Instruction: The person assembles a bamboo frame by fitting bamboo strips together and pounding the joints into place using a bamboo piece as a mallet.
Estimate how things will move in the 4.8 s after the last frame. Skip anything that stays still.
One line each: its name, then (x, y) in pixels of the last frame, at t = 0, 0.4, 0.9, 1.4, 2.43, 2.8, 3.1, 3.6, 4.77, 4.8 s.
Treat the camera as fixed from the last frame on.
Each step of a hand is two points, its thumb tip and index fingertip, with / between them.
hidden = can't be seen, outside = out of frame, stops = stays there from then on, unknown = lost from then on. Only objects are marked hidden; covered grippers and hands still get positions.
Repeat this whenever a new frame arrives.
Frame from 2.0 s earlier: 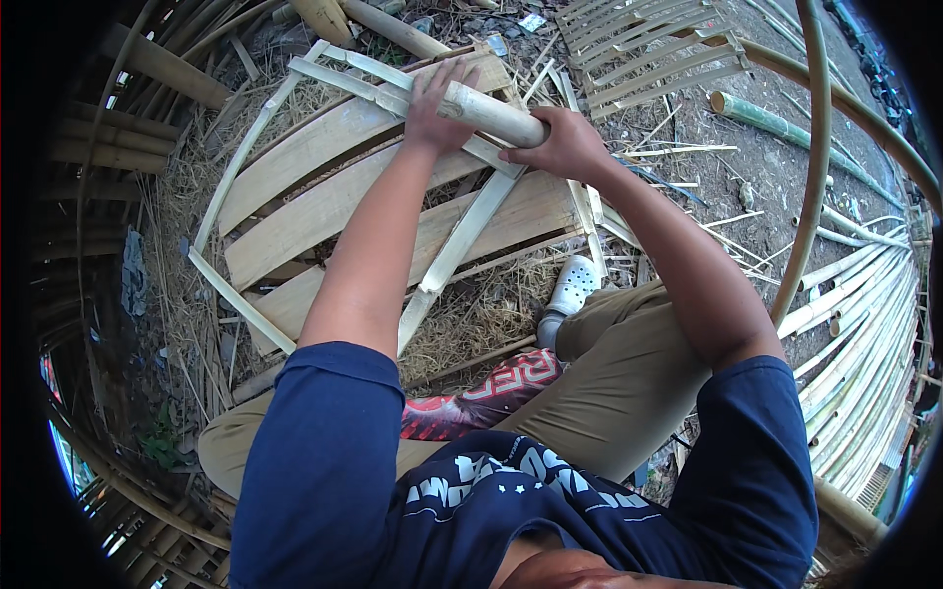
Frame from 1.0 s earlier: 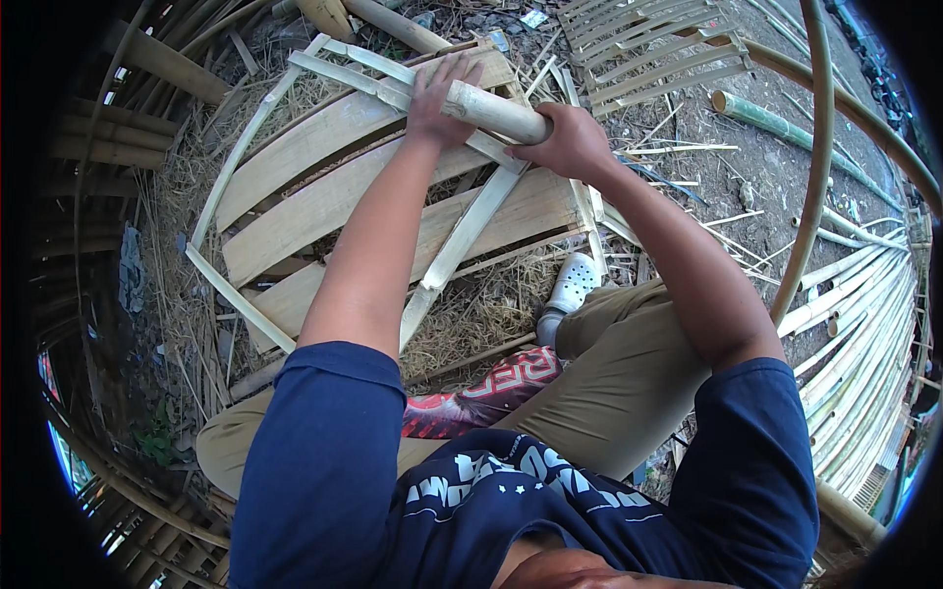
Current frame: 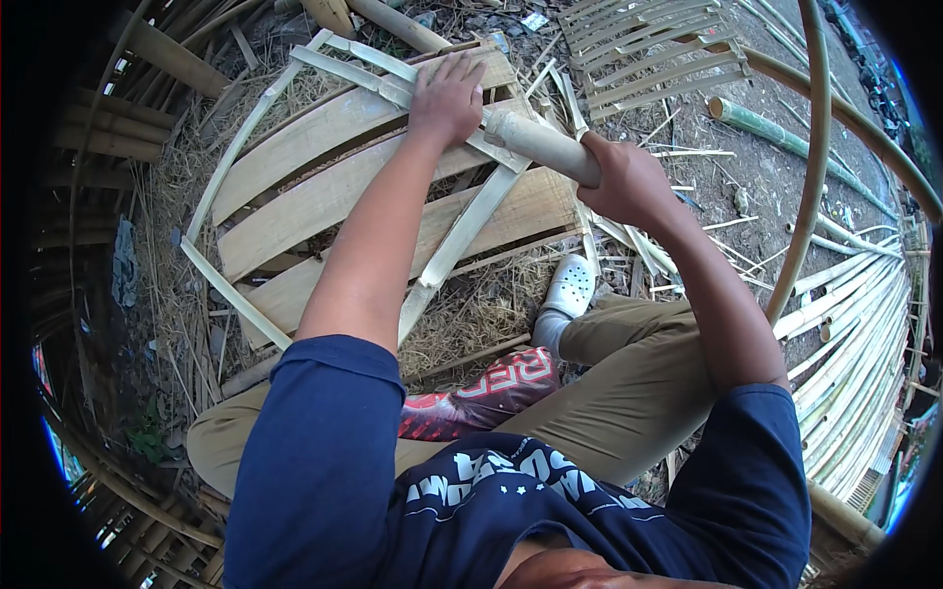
short thick bamboo mallet: (557, 152) (563, 157) (563, 143) (518, 120) (516, 109) (526, 106) (544, 131) (562, 148) (518, 131) (516, 130)
right hand: (586, 187)/(588, 158) (604, 188)/(599, 162) (601, 179)/(595, 145) (510, 169)/(544, 126) (509, 152)/(541, 124) (514, 148)/(549, 127) (565, 166)/(573, 137) (591, 179)/(591, 151) (518, 177)/(548, 131) (516, 176)/(544, 130)

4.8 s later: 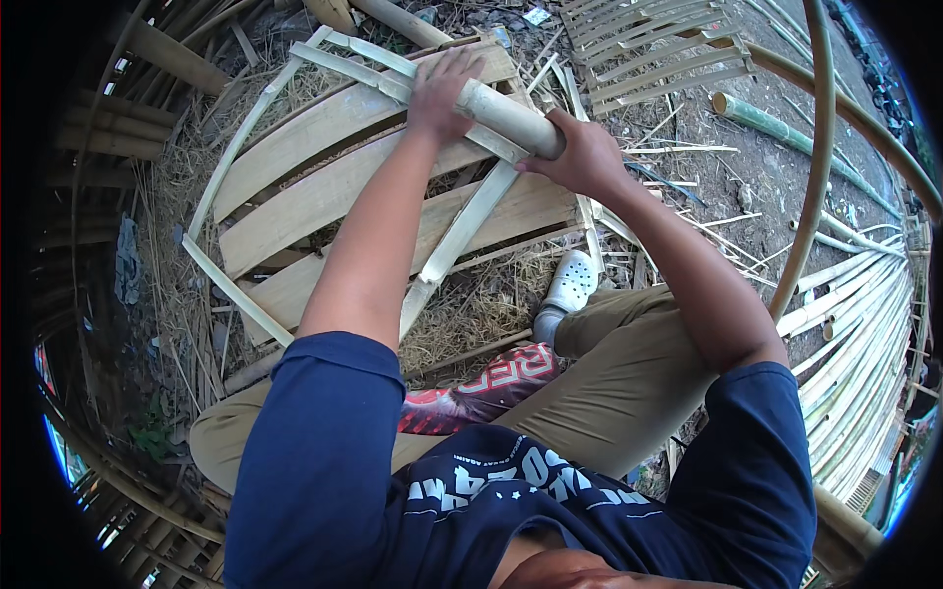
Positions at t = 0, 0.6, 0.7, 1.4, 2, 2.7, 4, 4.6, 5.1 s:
short thick bamboo mallet: (522, 125) (524, 104) (520, 102) (568, 146) (568, 137) (569, 170) (568, 171) (574, 167) (583, 153)
right hand: (521, 172)/(550, 125) (507, 148)/(545, 118) (512, 146)/(543, 112) (589, 177)/(594, 149) (594, 171)/(592, 140) (585, 186)/(597, 151) (585, 195)/(595, 160) (593, 192)/(597, 156) (598, 172)/(607, 140)

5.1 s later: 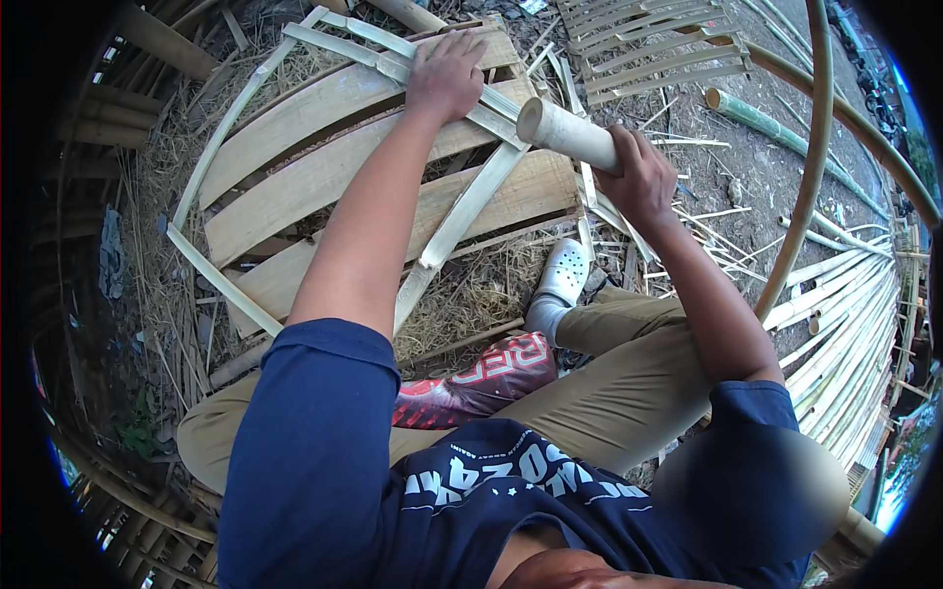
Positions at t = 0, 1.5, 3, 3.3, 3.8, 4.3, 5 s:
short thick bamboo mallet: (581, 140) (566, 147) (564, 150) (561, 158) (564, 142) (564, 133) (570, 141)
right hand: (595, 160)/(607, 128) (587, 171)/(585, 138) (583, 162)/(574, 132) (580, 157)/(574, 128) (583, 174)/(588, 145) (581, 174)/(592, 140) (590, 169)/(603, 137)

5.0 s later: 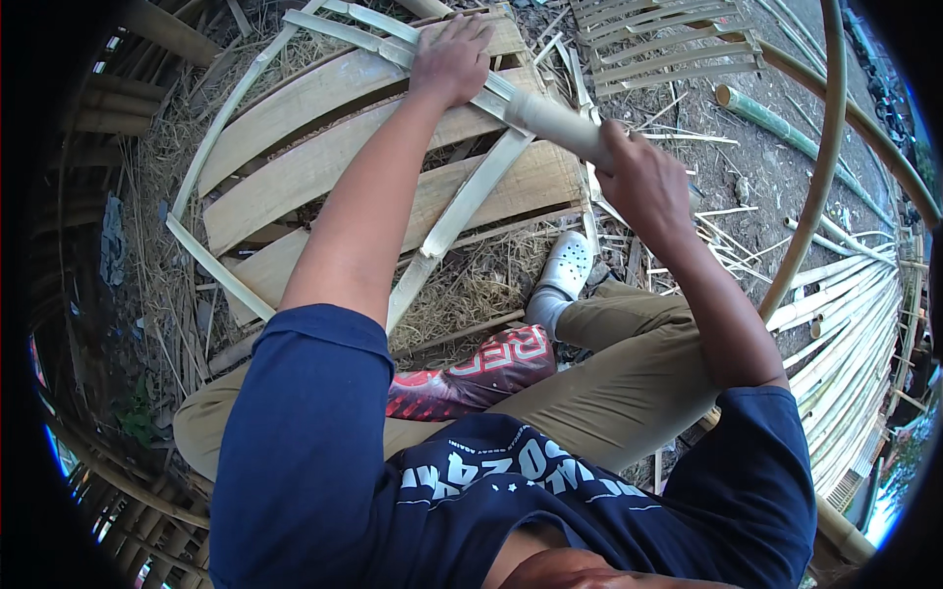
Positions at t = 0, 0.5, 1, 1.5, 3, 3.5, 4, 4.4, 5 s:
short thick bamboo mallet: (572, 133) (575, 179) (582, 142) (582, 108) (568, 118) (564, 125) (557, 117) (564, 124) (573, 107)
right hand: (592, 161)/(606, 129) (600, 178)/(593, 151) (611, 135)/(598, 116) (602, 115)/(594, 95) (585, 159)/(584, 109) (594, 164)/(597, 131) (590, 151)/(594, 116) (599, 163)/(603, 136) (603, 157)/(603, 119)

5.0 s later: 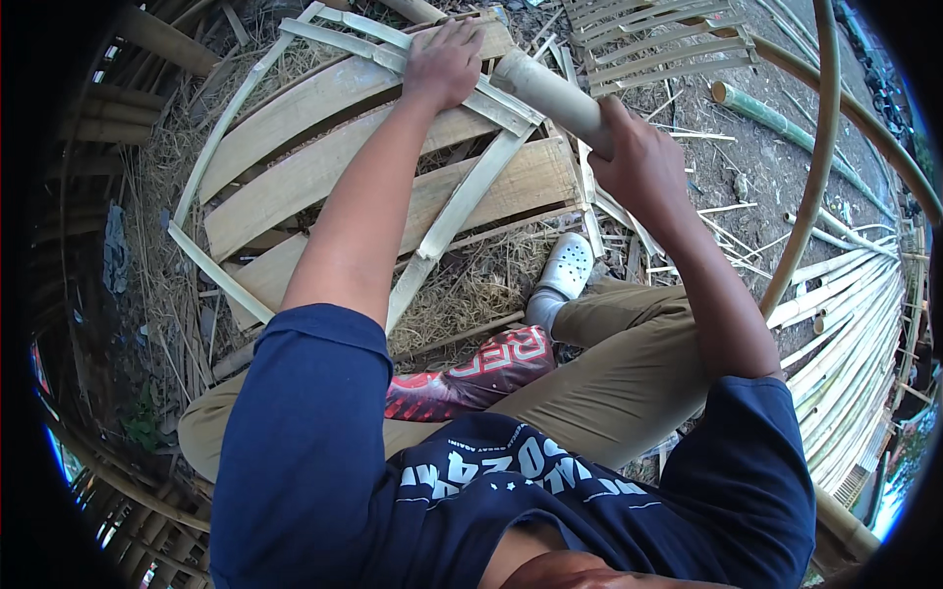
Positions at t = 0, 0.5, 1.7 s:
short thick bamboo mallet: (567, 106) (562, 131) (571, 117)
right hand: (599, 156)/(599, 118) (599, 161)/(602, 132) (596, 171)/(602, 142)

